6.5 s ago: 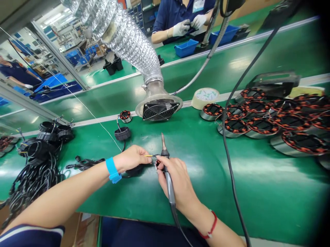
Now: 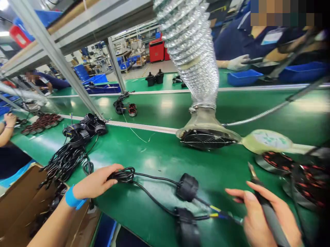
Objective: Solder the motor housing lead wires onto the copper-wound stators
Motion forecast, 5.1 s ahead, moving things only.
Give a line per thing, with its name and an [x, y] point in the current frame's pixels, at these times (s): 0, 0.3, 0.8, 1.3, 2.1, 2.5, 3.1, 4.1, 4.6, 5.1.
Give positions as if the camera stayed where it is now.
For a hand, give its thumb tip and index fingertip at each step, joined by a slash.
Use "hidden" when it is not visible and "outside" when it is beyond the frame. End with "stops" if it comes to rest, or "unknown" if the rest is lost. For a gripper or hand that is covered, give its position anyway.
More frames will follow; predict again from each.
soldering iron: [268, 213] [262, 216] [263, 219] [269, 220] [270, 204] [218, 202] [215, 197] [215, 195] [247, 215] [222, 201]
copper-wound stator: hidden [318, 196] [318, 196] [318, 196] [255, 191] [199, 190] [203, 188] [204, 184] [219, 187] [216, 185]
black motor housing with cable: [187, 187] [165, 194] [173, 199] [173, 199] [173, 199] [173, 199] [173, 199] [173, 199] [178, 197] [175, 198]
black motor housing with cable: [187, 227] [142, 228] [165, 223] [162, 225] stops
thin silver solder wire: [133, 132] [133, 132] [133, 132] [130, 125] [133, 121] [132, 120] [140, 127] [142, 128] [150, 124] [146, 123]
left hand: [114, 180]/[124, 170] [119, 175]/[133, 169] [150, 214]/[179, 214] [153, 138]/[151, 141] [193, 179]/[184, 179] [190, 176]/[180, 180] [200, 188]/[183, 184] [207, 189]/[196, 196] [195, 184]/[193, 186] [191, 198]/[185, 193]
right hand: [243, 190]/[242, 184] [240, 191]/[237, 184] [238, 192]/[235, 184] [245, 196]/[242, 185] [251, 198]/[245, 191] [203, 202]/[199, 186] [197, 195]/[202, 179] [197, 191]/[202, 174] [220, 200]/[225, 180] [198, 187]/[207, 173]

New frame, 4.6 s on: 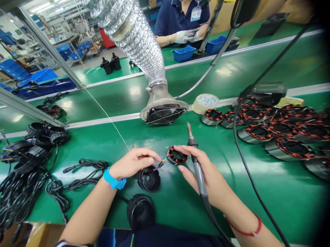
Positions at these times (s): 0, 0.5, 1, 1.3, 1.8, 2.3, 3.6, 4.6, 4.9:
soldering iron: [197, 168] [179, 166] [175, 168] [181, 167] [180, 165] [184, 167] [218, 180] [217, 183] [214, 183]
black motor housing with cable: [149, 178] [148, 181] [149, 179] [148, 177] [148, 178] [148, 180] [151, 170] stops
thin silver solder wire: [108, 117] [103, 118] [104, 121] [103, 122] [103, 124] [109, 119] [116, 120] [122, 121] [122, 123]
left hand: [158, 162]/[159, 162] [158, 175]/[155, 172] [158, 170]/[153, 170] [159, 169]/[151, 167] [159, 170]/[152, 168] [160, 159]/[158, 170] [162, 151]/[162, 154] stops
right hand: [180, 165]/[179, 147] [161, 162]/[165, 147] [158, 162]/[160, 149] [162, 161]/[168, 146] [163, 161]/[167, 147] [164, 162]/[173, 146] [198, 169]/[196, 159] [193, 173]/[194, 164] [192, 172]/[192, 165]

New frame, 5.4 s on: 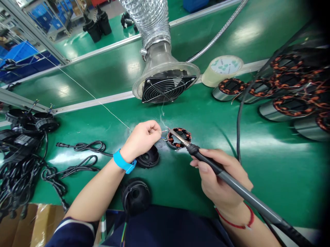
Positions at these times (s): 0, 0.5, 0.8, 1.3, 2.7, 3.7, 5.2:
soldering iron: [223, 174] [224, 166] [192, 143] [180, 144] [180, 145] [222, 185] [221, 182]
copper-wound stator: [178, 139] [178, 139] [177, 138] [172, 138] [171, 138] [177, 136] [177, 136]
thin silver solder wire: [101, 103] [98, 102] [96, 102] [91, 104] [91, 103] [104, 102] [104, 105]
left hand: [159, 134]/[159, 136] [160, 133]/[159, 135] [161, 132]/[159, 136] [157, 133]/[157, 133] [157, 139]/[156, 143] [157, 140]/[159, 146] [158, 138]/[160, 143]
right hand: [196, 162]/[199, 152] [197, 146]/[194, 130] [174, 141]/[178, 122] [167, 142]/[168, 126] [169, 142]/[166, 128] [193, 169]/[201, 164] [192, 165]/[198, 156]

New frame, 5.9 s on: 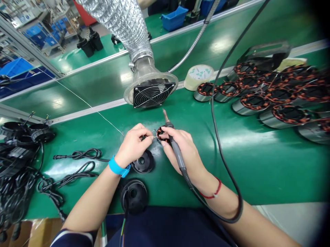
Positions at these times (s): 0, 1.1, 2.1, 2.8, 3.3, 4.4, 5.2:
soldering iron: [175, 146] [178, 147] [208, 158] [207, 169] [206, 170] [203, 171] [184, 139]
left hand: [151, 137]/[153, 141] [154, 143]/[157, 147] [153, 136]/[156, 138] [153, 135]/[157, 137] stops
right hand: [163, 142]/[160, 130] [163, 143]/[163, 127] [185, 149]/[186, 134] [182, 162]/[187, 153] [181, 161]/[185, 153] [182, 162]/[182, 154] [169, 137]/[169, 122]

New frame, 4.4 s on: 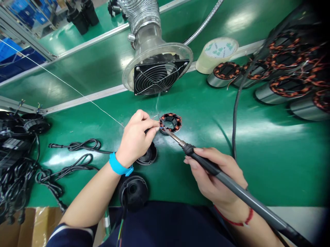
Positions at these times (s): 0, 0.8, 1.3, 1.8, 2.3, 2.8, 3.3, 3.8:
soldering iron: [217, 172] [194, 132] [186, 128] [177, 134] [178, 134] [183, 130] [186, 136] [176, 136]
copper-wound stator: [170, 123] [170, 123] [168, 124] [169, 132] [169, 133] [169, 136] [170, 137] [166, 137]
black motor housing with cable: [146, 153] [146, 153] [144, 154] [134, 151] [138, 151] [140, 146] [138, 149] [134, 154]
thin silver solder wire: [94, 103] [89, 102] [85, 103] [79, 102] stops
left hand: [156, 126]/[161, 128] [156, 126]/[161, 127] [148, 124]/[148, 111] [151, 129]/[147, 135] [158, 125]/[151, 132] [159, 126]/[151, 131] [157, 129]/[150, 134] [162, 137]/[148, 139]
right hand: [188, 159]/[191, 151] [175, 130]/[176, 111] [171, 130]/[170, 113] [165, 138]/[162, 120] [165, 135]/[163, 119] [173, 132]/[168, 114] [173, 138]/[170, 122] [163, 140]/[161, 123]

